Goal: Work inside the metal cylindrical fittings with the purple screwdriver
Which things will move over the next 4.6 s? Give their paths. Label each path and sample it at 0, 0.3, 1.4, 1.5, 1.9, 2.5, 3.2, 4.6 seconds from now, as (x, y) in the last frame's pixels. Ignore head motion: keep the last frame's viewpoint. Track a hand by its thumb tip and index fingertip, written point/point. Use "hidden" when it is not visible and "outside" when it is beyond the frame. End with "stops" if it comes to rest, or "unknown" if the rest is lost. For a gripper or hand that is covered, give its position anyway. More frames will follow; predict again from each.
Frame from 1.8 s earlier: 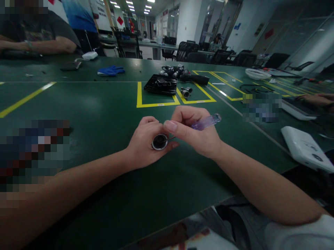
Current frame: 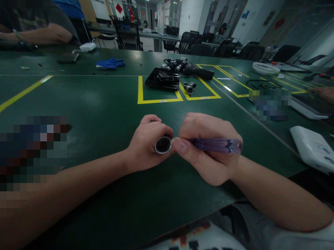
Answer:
purple-handled screwdriver: (201, 144) (199, 145) (196, 141) (195, 144) (199, 139) (199, 125) (199, 126) (199, 132)
right hand: (174, 145)/(187, 157) (170, 145)/(183, 159) (170, 145)/(183, 156) (169, 147)/(183, 157) (174, 140)/(185, 151) (176, 125)/(186, 139) (176, 127)/(187, 139) (175, 134)/(182, 143)

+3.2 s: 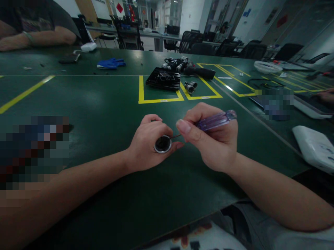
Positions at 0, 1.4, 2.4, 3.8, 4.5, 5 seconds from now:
right hand: (178, 127)/(188, 139) (177, 133)/(184, 143) (178, 121)/(186, 134) (174, 133)/(184, 143) (178, 127)/(186, 137) (180, 121)/(188, 134)

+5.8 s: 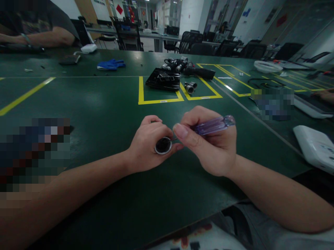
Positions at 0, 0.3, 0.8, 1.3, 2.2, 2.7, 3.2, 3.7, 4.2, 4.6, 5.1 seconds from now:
purple-handled screwdriver: (199, 131) (203, 131) (201, 133) (199, 132) (205, 135) (201, 129) (202, 128) (198, 151) (198, 124) (200, 137) (199, 122)
left hand: (183, 147)/(171, 142) (182, 146)/(171, 142) (181, 145)/(171, 143) (180, 145)/(171, 143) (181, 146)/(172, 144) (183, 147)/(172, 142) (183, 147)/(171, 142) (176, 143)/(170, 144) (181, 145)/(172, 142) stops
right hand: (176, 130)/(187, 143) (177, 132)/(187, 145) (177, 137)/(186, 147) (173, 139)/(183, 147) (178, 136)/(191, 150) (177, 131)/(188, 143) (177, 128)/(188, 141) (173, 147)/(181, 159) (176, 125)/(186, 137) (175, 138)/(183, 150) (178, 122)/(186, 133)

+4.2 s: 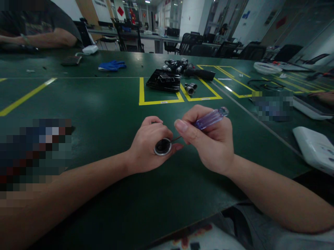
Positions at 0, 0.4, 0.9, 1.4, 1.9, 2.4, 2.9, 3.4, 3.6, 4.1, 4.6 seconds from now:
purple-handled screwdriver: (198, 125) (200, 138) (199, 123) (197, 132) (198, 123) (202, 128) (195, 122) (197, 132) (197, 123) (203, 130) (194, 121)
right hand: (176, 126)/(186, 138) (176, 139)/(183, 151) (179, 123)/(186, 134) (175, 134)/(184, 144) (178, 124)/(185, 134) (178, 129)/(189, 141) (175, 122)/(183, 132) (175, 133)/(182, 144) (176, 123)/(184, 134) (177, 128)/(185, 141) (174, 118)/(182, 130)

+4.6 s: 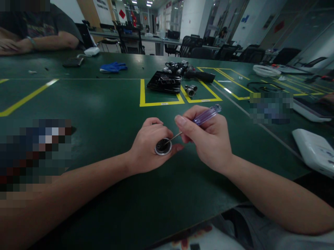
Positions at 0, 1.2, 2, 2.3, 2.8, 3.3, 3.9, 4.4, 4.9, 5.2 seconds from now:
purple-handled screwdriver: (195, 123) (201, 128) (204, 150) (206, 139) (208, 132) (213, 132) (204, 131) (201, 149) (199, 136) (201, 132)
left hand: (182, 146)/(172, 144) (183, 147)/(172, 143) (177, 143)/(169, 145) (177, 143)/(171, 144) (181, 145)/(171, 140) (179, 144)/(170, 141) (180, 143)/(171, 140) (176, 143)/(168, 145) (177, 142)/(169, 142) (179, 143)/(170, 141)
right hand: (175, 119)/(183, 131) (177, 125)/(186, 136) (176, 147)/(185, 161) (179, 139)/(185, 150) (183, 132)/(193, 145) (187, 132)/(196, 145) (177, 136)/(184, 141) (173, 150)/(182, 159) (176, 137)/(182, 146) (177, 134)/(185, 143)

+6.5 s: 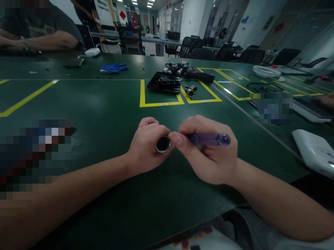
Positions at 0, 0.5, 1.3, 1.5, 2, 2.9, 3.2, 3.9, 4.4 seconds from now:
purple-handled screwdriver: (196, 139) (198, 134) (199, 126) (199, 134) (197, 137) (212, 122) (203, 125) (220, 107) (202, 104)
metal cylindrical fitting: (163, 144) (162, 143) (162, 144) (162, 144) (163, 144) (162, 143) (158, 139) (136, 114) (128, 106)
left hand: (176, 142)/(170, 142) (177, 142)/(169, 141) (178, 142)/(169, 140) (177, 142)/(168, 141) (176, 143)/(169, 142) (179, 143)/(167, 140) (178, 139)/(165, 138) (158, 112)/(149, 118) (151, 101)/(142, 106)
right hand: (173, 140)/(179, 148) (174, 134)/(181, 142) (177, 126)/(184, 138) (176, 134)/(181, 143) (173, 136)/(181, 146) (190, 118)/(195, 133) (183, 121)/(188, 131) (206, 103)/(207, 109) (193, 104)/(184, 102)

